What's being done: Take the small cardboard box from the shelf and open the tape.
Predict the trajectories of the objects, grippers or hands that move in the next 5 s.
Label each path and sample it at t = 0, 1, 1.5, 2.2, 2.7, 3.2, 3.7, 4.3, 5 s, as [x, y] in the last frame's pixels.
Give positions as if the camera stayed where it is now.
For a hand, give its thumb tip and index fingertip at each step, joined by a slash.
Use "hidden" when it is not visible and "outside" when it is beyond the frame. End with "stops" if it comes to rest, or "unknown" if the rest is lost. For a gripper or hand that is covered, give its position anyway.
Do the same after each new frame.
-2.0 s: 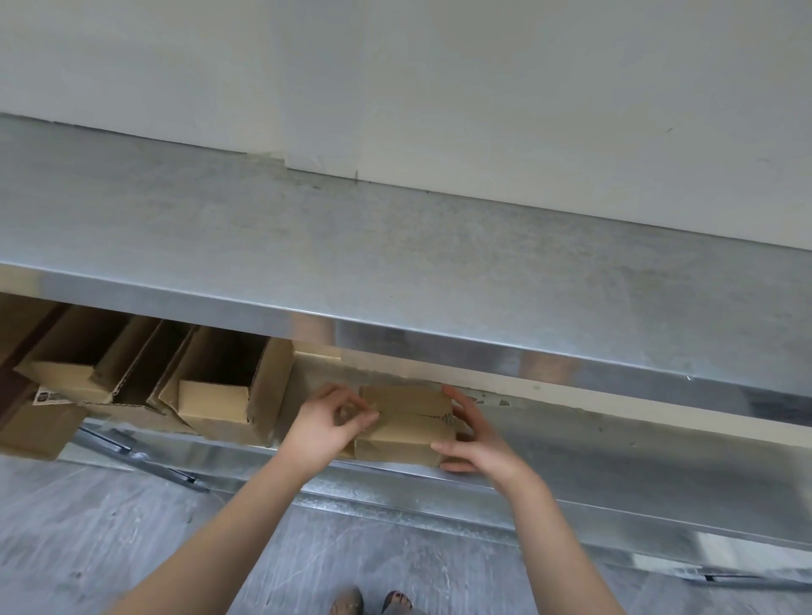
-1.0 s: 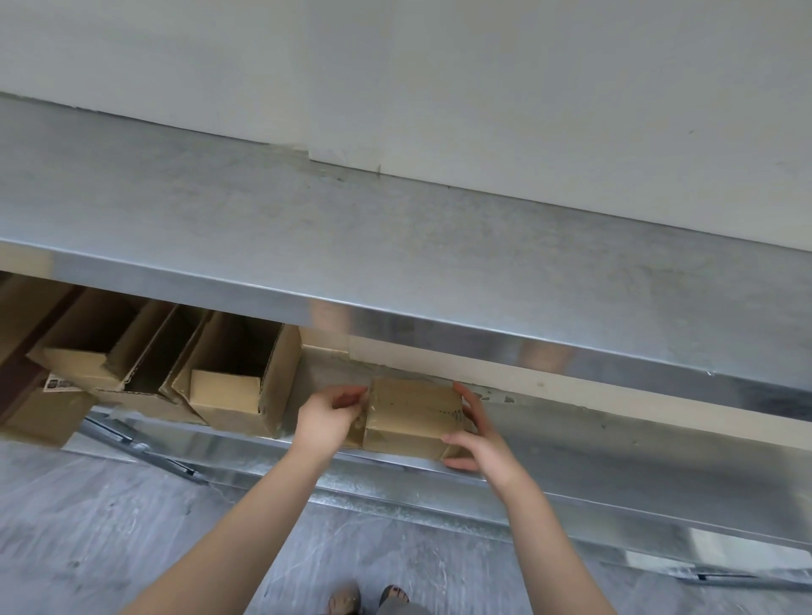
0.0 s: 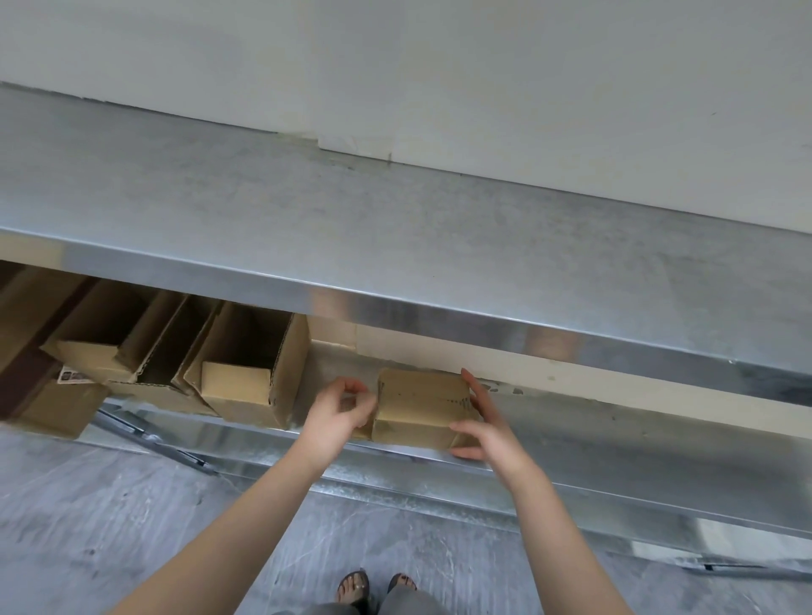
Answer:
small brown cardboard box: [422, 410] [419, 411] [419, 416] [413, 429] stops
left hand: [378, 397]/[367, 392] [373, 408]/[374, 417] [370, 404]/[366, 390] [368, 394]/[360, 402] [352, 393]/[355, 406] [355, 407]/[360, 398] [379, 435]/[370, 418] [366, 441]/[354, 447] [355, 443]/[354, 453]
right hand: [450, 424]/[460, 367] [439, 419]/[458, 367] [435, 431]/[455, 377] [429, 460]/[454, 403] [429, 462]/[451, 406] [427, 475]/[451, 423] [438, 449]/[453, 436] [431, 467]/[452, 416] [432, 474]/[449, 415]

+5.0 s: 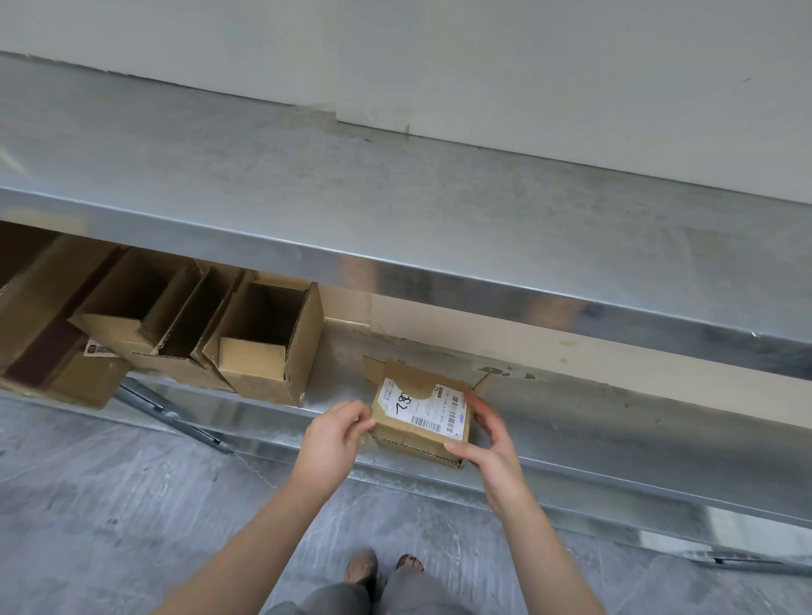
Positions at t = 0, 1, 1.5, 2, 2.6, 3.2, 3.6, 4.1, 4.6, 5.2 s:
small brown cardboard box: [421, 411] [429, 405] [430, 399] [431, 396] [424, 388] stops
strip of clear packing tape: hidden hidden hidden hidden hidden [374, 362] [371, 372] stops
left hand: [367, 419]/[366, 430] [369, 392]/[375, 390] [389, 402]/[400, 392] [400, 421]/[390, 407] [394, 405]/[389, 395] [373, 389]/[361, 361] [382, 399]/[375, 398] [382, 403]/[373, 409] [386, 405]/[373, 405] [381, 399]/[369, 404]
right hand: [443, 451]/[460, 395] [443, 437]/[478, 368] [456, 412]/[467, 367] [435, 419]/[458, 365] [430, 403]/[447, 354] [429, 381]/[447, 342] [424, 401]/[449, 357] [423, 405]/[449, 360] [423, 407]/[448, 361] [425, 400]/[452, 349]

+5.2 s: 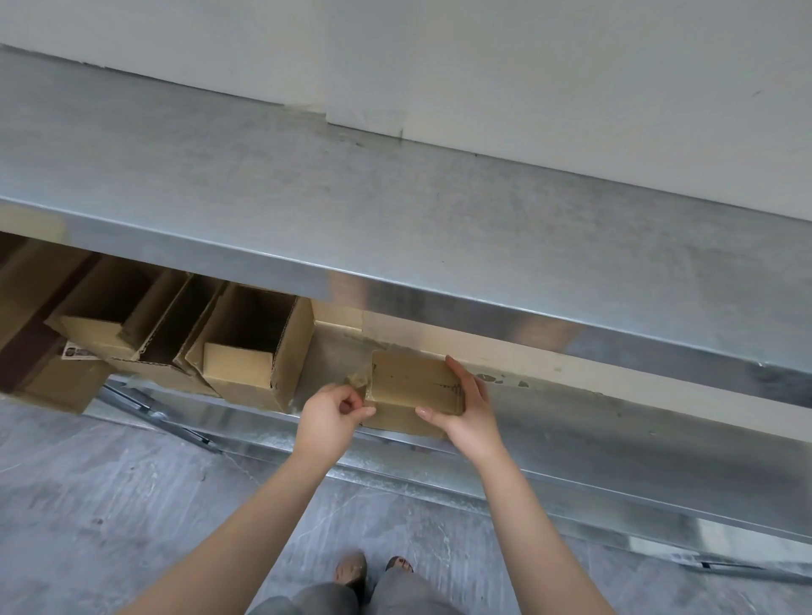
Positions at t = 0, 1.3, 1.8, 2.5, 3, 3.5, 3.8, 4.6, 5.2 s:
strip of clear packing tape: [358, 382] [363, 368] [363, 373] [364, 369] [358, 349] [370, 349] [370, 350] [358, 344] [367, 358]
left hand: [371, 408]/[359, 413] [363, 365]/[362, 368] [358, 361]/[358, 364] [359, 370]/[361, 366] [357, 347]/[357, 346] [365, 347]/[380, 343] [362, 357]/[373, 340] [343, 339]/[348, 336] [362, 359]/[370, 352]
right hand: [416, 409]/[445, 357] [414, 416]/[440, 363] [419, 420]/[443, 367] [415, 413]/[441, 360] [418, 413]/[440, 362] [413, 412]/[438, 359] [414, 411]/[437, 359] [416, 410]/[443, 358] [417, 427]/[444, 372]

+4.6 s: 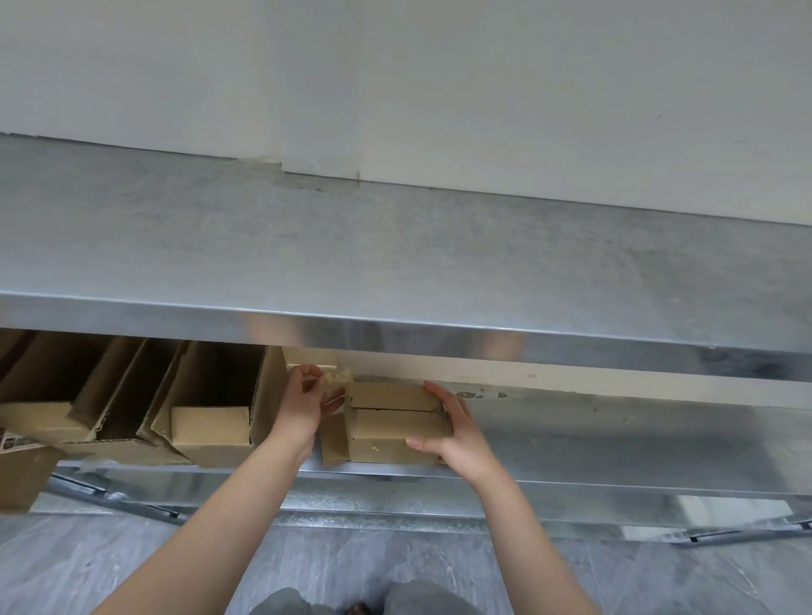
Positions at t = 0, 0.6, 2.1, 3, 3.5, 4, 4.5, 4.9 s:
small brown cardboard box: [395, 422] [394, 431] [411, 462] [408, 456] [405, 441] [407, 430] stops
strip of clear packing tape: [336, 382] [349, 394] [359, 419] [353, 412] [342, 406] [353, 445] [350, 447] [336, 481]
left hand: [320, 379]/[324, 375] [343, 397]/[350, 389] [358, 434]/[356, 427] [343, 399]/[343, 402] [330, 411]/[331, 407] [342, 442]/[343, 428] [348, 435]/[349, 434] [341, 419]/[344, 420]
right hand: [405, 440]/[424, 383] [408, 457]/[426, 396] [424, 494]/[441, 425] [423, 490]/[439, 423] [419, 474]/[440, 409] [417, 458]/[438, 398] stops

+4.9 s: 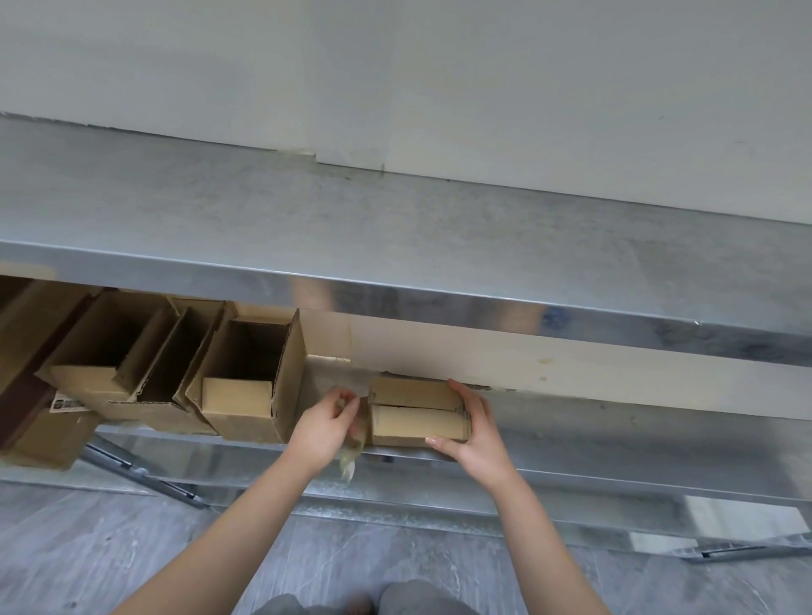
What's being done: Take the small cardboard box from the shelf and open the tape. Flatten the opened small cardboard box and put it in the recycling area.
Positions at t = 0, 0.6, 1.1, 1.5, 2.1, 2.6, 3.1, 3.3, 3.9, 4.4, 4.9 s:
small brown cardboard box: [417, 412] [417, 413] [418, 415] [414, 407] [414, 398] [421, 390] [420, 389] [424, 385] [422, 387] [424, 399] [416, 420]
strip of clear packing tape: [348, 462] [362, 552] stops
left hand: [357, 397]/[359, 399] [369, 406]/[365, 393] [381, 426]/[373, 384] [391, 411]/[387, 351] [391, 415]/[390, 351] [405, 406]/[405, 369] [376, 412]/[363, 364] [366, 388]/[363, 348] [385, 411]/[369, 354] [389, 423]/[378, 384] [385, 425]/[353, 376]
right hand: [427, 439]/[448, 382] [459, 408]/[458, 389] [441, 435]/[464, 394] [436, 437]/[453, 369] [434, 427]/[444, 367] [428, 412]/[435, 375] [464, 431]/[479, 382] [468, 431]/[488, 379] [446, 425]/[472, 380] [431, 454]/[460, 408] [460, 450]/[484, 411]

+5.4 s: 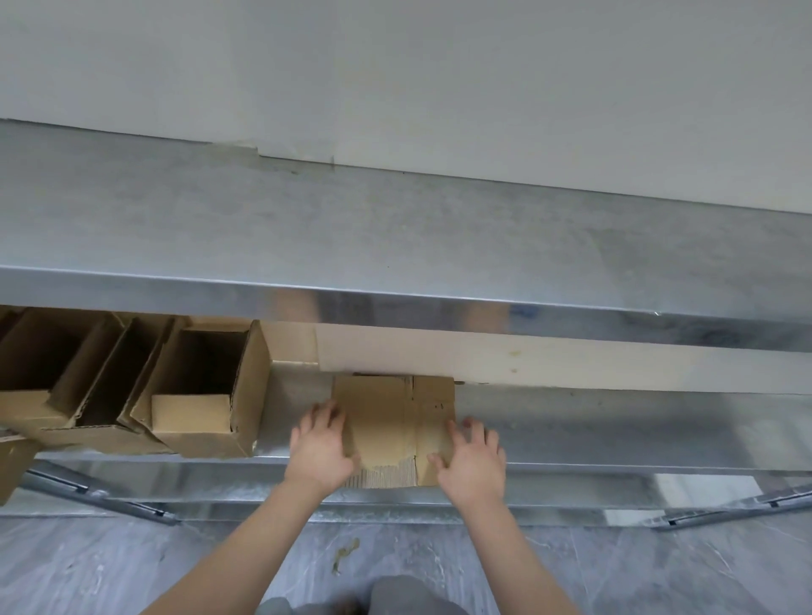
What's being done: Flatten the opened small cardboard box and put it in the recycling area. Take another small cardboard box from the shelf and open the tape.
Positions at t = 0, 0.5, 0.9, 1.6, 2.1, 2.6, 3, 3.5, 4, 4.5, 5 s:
small brown cardboard box: [395, 430] [394, 436] [395, 437] [506, 457] [711, 466] [787, 453] [759, 446] [749, 440] [767, 421] [767, 421] hidden
left hand: [355, 446]/[347, 401] [363, 444]/[364, 412] [352, 456]/[344, 416] [505, 506]/[472, 421] [746, 508]/[709, 435] outside/[785, 422] [795, 459]/[759, 416] [786, 447]/[753, 412] [776, 489]/[713, 444] [473, 574]/[442, 513] [194, 526]/[165, 471]
right hand: [435, 446]/[450, 413] [414, 484]/[419, 443] [425, 466]/[440, 425] [577, 502]/[585, 439] outside outside outside outside outside/[787, 433] [538, 548]/[514, 482] [266, 505]/[264, 446]

